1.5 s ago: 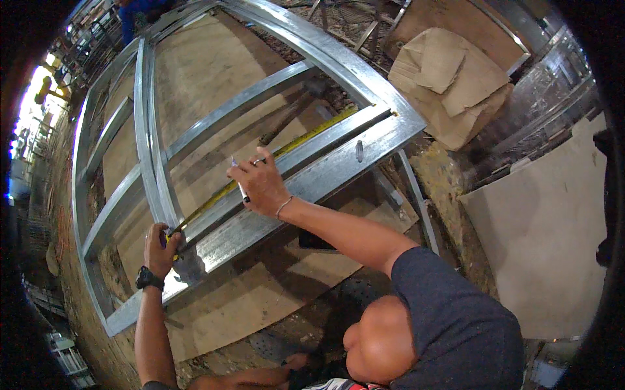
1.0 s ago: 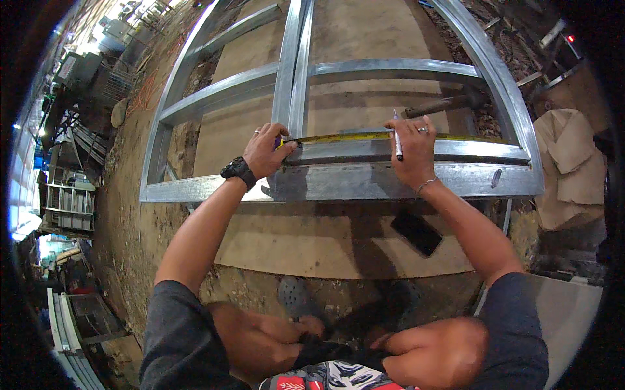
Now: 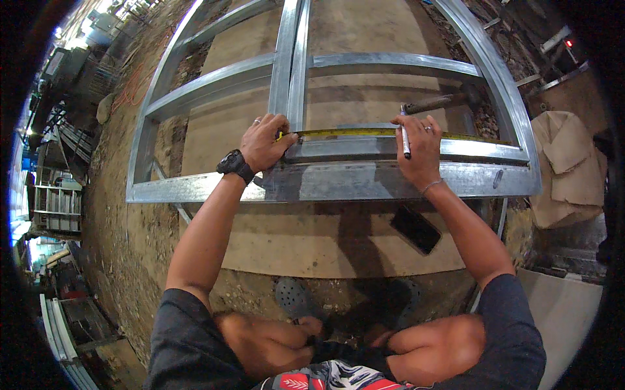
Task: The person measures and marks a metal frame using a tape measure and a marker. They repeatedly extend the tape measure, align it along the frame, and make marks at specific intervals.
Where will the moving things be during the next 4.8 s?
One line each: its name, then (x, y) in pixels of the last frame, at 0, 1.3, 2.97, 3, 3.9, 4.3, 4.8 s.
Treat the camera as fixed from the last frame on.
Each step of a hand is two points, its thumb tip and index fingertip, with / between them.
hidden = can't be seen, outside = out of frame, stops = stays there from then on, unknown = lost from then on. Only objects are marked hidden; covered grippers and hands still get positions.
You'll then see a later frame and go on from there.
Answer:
purple and yellow tape measure: (282, 139) (271, 143) (264, 151) stops
white marker with black end: (405, 136) (406, 132) (444, 196) (451, 196) (416, 193) (339, 176) (347, 178)
small metal piece: (498, 179) (498, 179) (388, 177) (380, 174) (494, 151) (513, 147) hidden
left hand: (293, 138)/(284, 132) (280, 138)/(273, 132) (386, 186)/(386, 165) (382, 184)/(382, 164) (381, 201)/(397, 183) (327, 180)/(329, 172) (331, 181)/(334, 173)
right hand: (399, 131)/(395, 120) (400, 139)/(402, 117) (421, 180)/(422, 161) (429, 178)/(424, 159) (399, 187)/(386, 140) (515, 150)/(522, 138) (512, 156)/(512, 140)

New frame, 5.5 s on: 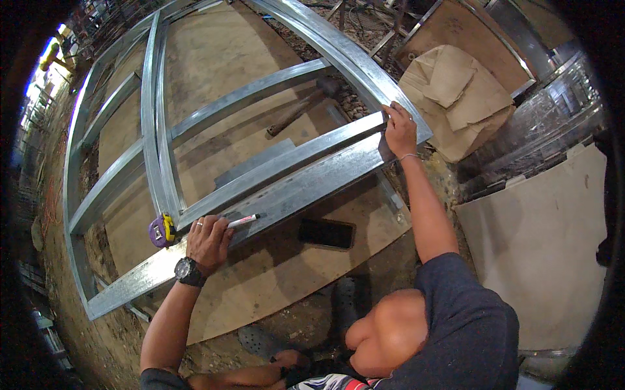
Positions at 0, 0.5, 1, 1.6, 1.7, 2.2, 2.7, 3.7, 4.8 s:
purple and yellow tape measure: (162, 230) (162, 230) (162, 230) (162, 230) (162, 230) (162, 230) (162, 230) (162, 230) (210, 209)
white marker with black end: (238, 222) (237, 223) (240, 221) (242, 221) (243, 220) (244, 220) (264, 220) (222, 217) (219, 188)
left hand: (228, 232)/(225, 223) (226, 232)/(223, 223) (228, 232)/(225, 223) (231, 231)/(227, 222) (232, 231)/(228, 222) (233, 232)/(230, 222) (248, 229)/(251, 213) (213, 233)/(207, 218) (223, 204)/(214, 195)
right hand: (389, 118)/(383, 106) (399, 116)/(399, 97) (364, 131)/(357, 109) (317, 155)/(321, 126) (315, 158)/(321, 130) (282, 178)/(284, 140) (282, 182)/(280, 150) (286, 177)/(281, 148) (267, 198)/(258, 178)

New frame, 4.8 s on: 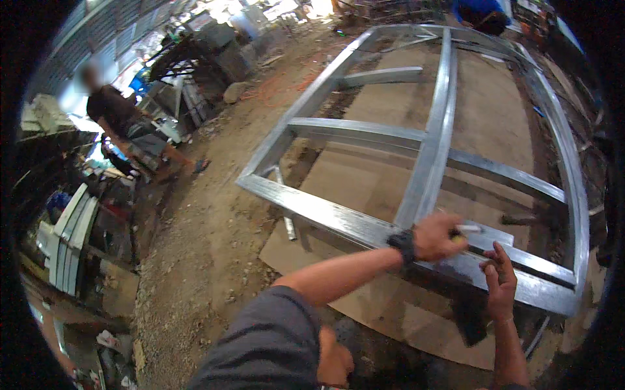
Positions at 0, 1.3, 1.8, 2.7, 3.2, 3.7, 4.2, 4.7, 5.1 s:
purple and yellow tape measure: (456, 238) (407, 211) (398, 210) (400, 214) (400, 214) (402, 214) (390, 212) (396, 215) (397, 214)
white marker with black end: (468, 229) (409, 203) (408, 200) (411, 202) (409, 202) (409, 201) (409, 199) (416, 200) (415, 201)
left hand: (463, 242)/(458, 229) (402, 206)/(405, 202) (403, 204)/(403, 199) (408, 206)/(408, 202) (407, 205)/(405, 202) (405, 206)/(405, 202) (404, 205)/(402, 200) (410, 207)/(407, 201) (411, 207)/(408, 203)
right hand: (489, 266)/(492, 248) (568, 261)/(571, 261) (570, 261)/(572, 259) (573, 265)/(574, 259) (574, 264)/(576, 257) (570, 266)/(574, 259) (516, 262)/(519, 248) (416, 249)/(428, 222) (419, 243)/(433, 218)

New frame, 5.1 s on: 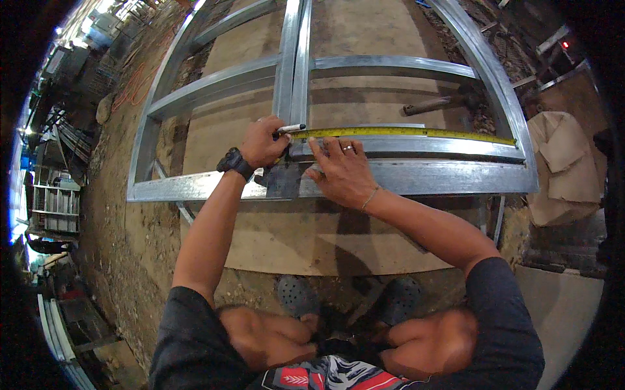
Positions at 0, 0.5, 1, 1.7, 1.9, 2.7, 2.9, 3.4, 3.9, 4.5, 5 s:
purple and yellow tape measure: (280, 150) (277, 150) (274, 151) (270, 152) (275, 150) (267, 148) stops
white marker with black end: (290, 129) (287, 129) (284, 130) (282, 131) (284, 131) (360, 126) stops
left hand: (287, 138)/(283, 135) (284, 139)/(280, 135) (283, 138)/(279, 133) (280, 140)/(277, 134) (282, 139)/(280, 131) (357, 133)/(348, 131) stops
right hand: (308, 172)/(312, 139) (327, 167)/(332, 138) (342, 168)/(345, 140) (383, 139)/(383, 121) (396, 126)/(397, 122) (401, 123)/(401, 117) (411, 128)/(407, 119) (419, 129)/(416, 118) (415, 129)/(413, 122) stops

